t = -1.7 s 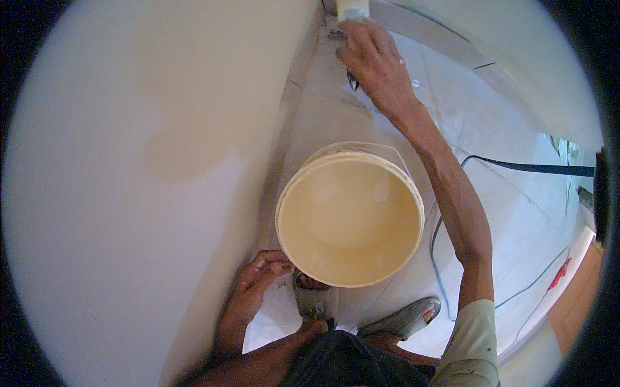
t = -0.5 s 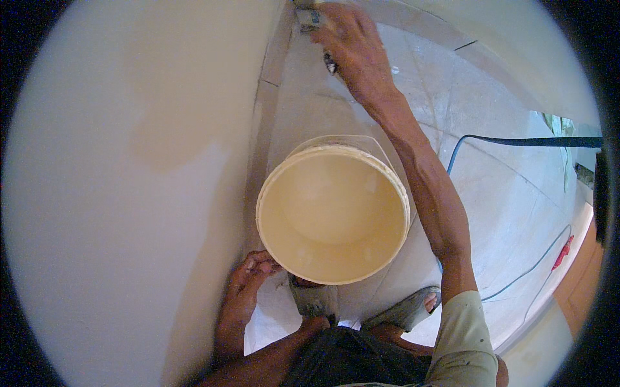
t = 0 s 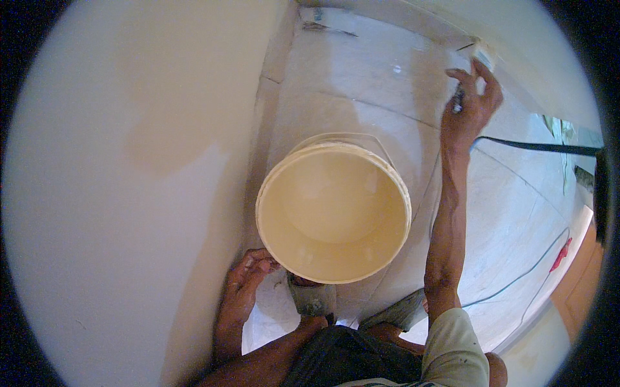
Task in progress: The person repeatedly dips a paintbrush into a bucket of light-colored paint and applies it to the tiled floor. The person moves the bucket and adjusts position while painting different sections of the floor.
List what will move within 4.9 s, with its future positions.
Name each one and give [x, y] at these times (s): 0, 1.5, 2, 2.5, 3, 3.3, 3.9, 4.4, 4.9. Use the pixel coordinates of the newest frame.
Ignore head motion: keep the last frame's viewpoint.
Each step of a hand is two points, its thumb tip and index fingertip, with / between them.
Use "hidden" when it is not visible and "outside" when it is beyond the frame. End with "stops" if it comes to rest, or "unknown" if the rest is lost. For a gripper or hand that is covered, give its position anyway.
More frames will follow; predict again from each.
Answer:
paintbrush: [475, 70] [327, 27] [354, 27] [358, 2] outside [314, 14] [337, 1] [317, 21] [346, 8]
plastic paint bucket: [333, 211] [330, 212] [332, 213] [319, 216] [308, 221] [302, 223] [304, 220] stops
left hand: [265, 260]/[271, 255] [268, 260]/[274, 256] [268, 261]/[274, 255] [265, 267]/[265, 252] [264, 271]/[259, 255] [260, 272]/[255, 258] [261, 272]/[262, 257] unknown
right hand: [450, 85]/[443, 66] [337, 60]/[324, 50] [351, 40]/[340, 27] outside outside [338, 4]/[328, 8] outside [333, 8]/[327, 9] [346, 6]/outside

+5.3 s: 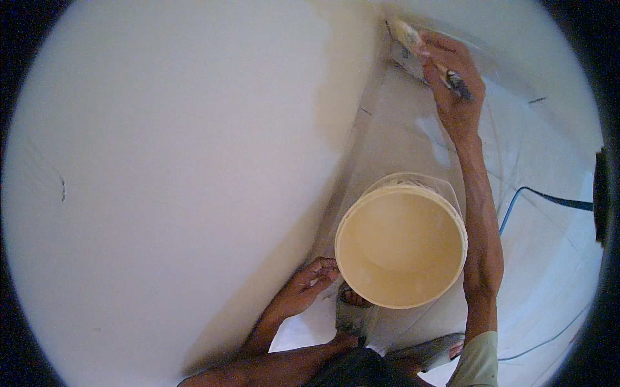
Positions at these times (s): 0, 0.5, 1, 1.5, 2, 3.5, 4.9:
paintbrush: [426, 54] [409, 49] [452, 58] [493, 80] [492, 90] [488, 223] [485, 224]
left hand: [332, 276]/[337, 266] [334, 278]/[338, 268] [332, 280]/[337, 270] [331, 279]/[335, 269] [329, 278]/[332, 267] [328, 272]/[339, 264] [349, 268]/[362, 262]
right hand: [426, 57]/[422, 47] [409, 68]/[400, 55] [455, 66]/[455, 58] [490, 93]/[491, 87] [485, 93]/[490, 84] [480, 200]/[475, 184] [512, 212]/[503, 199]

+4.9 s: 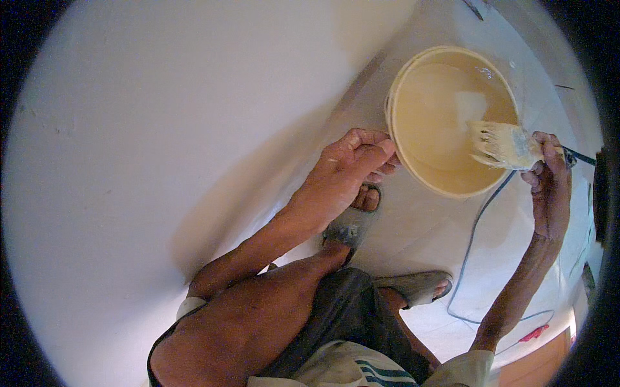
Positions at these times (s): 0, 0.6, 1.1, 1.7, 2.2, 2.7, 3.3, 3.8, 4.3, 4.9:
paintbrush: [521, 149] [521, 197] [537, 180] [491, 4] outside [454, 21] [481, 11] outside outside [520, 2]
plastic paint bucket: [452, 121] [450, 117] [450, 116] [449, 111] [451, 120] [456, 117] [449, 119] [457, 109] [474, 100] [485, 107]
left hand: [385, 145]/[390, 148] [385, 135]/[386, 141] [393, 136]/[383, 140] [373, 132]/[367, 135] [380, 157]/[358, 128] [398, 158]/[361, 120] [392, 161]/[361, 136] [397, 156]/[382, 147] [414, 147]/[392, 137] [376, 131]/[391, 149]
right hand: [550, 145]/[539, 134] [543, 197]/[538, 191] [566, 199]/[558, 168] [513, 15]/[500, 7] [482, 12]/[474, 8] [475, 20]/[463, 15] [496, 21]/[488, 17] outside [512, 4]/outside [525, 8]/outside

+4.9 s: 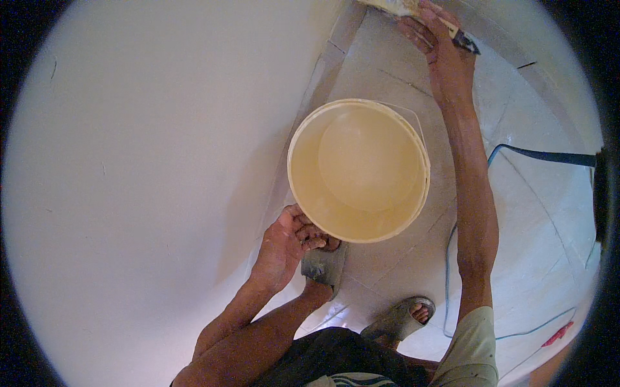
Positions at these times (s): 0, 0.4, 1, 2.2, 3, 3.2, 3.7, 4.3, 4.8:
paintbrush: [417, 14] [385, 48] [375, 75] [347, 40] outside outside outside [341, 34] [323, 70]
plastic paint bucket: [358, 170] [357, 183] stops
left hand: [284, 208]/[308, 213] [256, 201]/[304, 214] [241, 207]/[311, 220] [242, 229]/[264, 231] [242, 225]/[264, 228] [244, 223]/[266, 226] [245, 222]/[268, 226] [242, 240]/[263, 239] [242, 259]/[265, 251]
right hand: [421, 19]/[415, 13] [410, 59]/[398, 50] [399, 80]/[389, 74] [352, 37]/[352, 36] outside outside outside [352, 42]/[340, 32] [344, 76]/[333, 60]

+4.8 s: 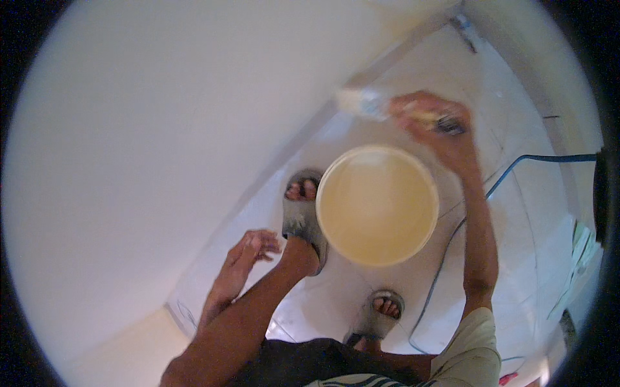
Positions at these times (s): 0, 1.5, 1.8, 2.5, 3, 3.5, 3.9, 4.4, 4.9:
paintbrush: [392, 109] [475, 215] [486, 253] [475, 266] [461, 278] [444, 236] [446, 124] [471, 124] [395, 127]
plastic paint bucket: [377, 205] [401, 221] [403, 227] [398, 220] [384, 229] [329, 250] [308, 261] [305, 263] [303, 262]
left hand: [256, 238]/[273, 236] [356, 219]/[369, 214] [351, 217]/[368, 217] [345, 210]/[356, 223] [325, 233]/[339, 242] [288, 271]/[299, 272] [268, 283]/[285, 280] [263, 287]/[279, 281] [261, 283]/[277, 277]
right hand: [406, 121]/[402, 106] [493, 219]/[495, 204] [501, 258]/[503, 246] [491, 269]/[493, 260] [480, 279]/[484, 268] [475, 244]/[465, 228] [452, 136]/[456, 128] [454, 109]/[449, 104] [397, 132]/[400, 127]

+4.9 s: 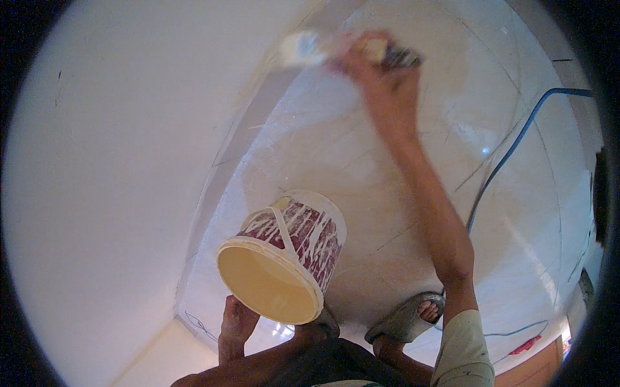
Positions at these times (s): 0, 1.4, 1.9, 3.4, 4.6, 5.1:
paintbrush: [339, 49] outside [410, 7] [277, 259] [413, 329] [402, 324]
plastic paint bucket: [281, 258] [279, 259] [280, 258] [269, 291] [298, 276] [298, 274]
left hand: [238, 292]/[257, 281] [234, 288]/[255, 276] [239, 291]/[258, 276] [248, 285]/[277, 286] stops
right hand: [343, 55]/[347, 50] outside [390, 14]/[384, 4] [279, 263]/[268, 252] [421, 348]/[436, 331] [409, 339]/[427, 323]

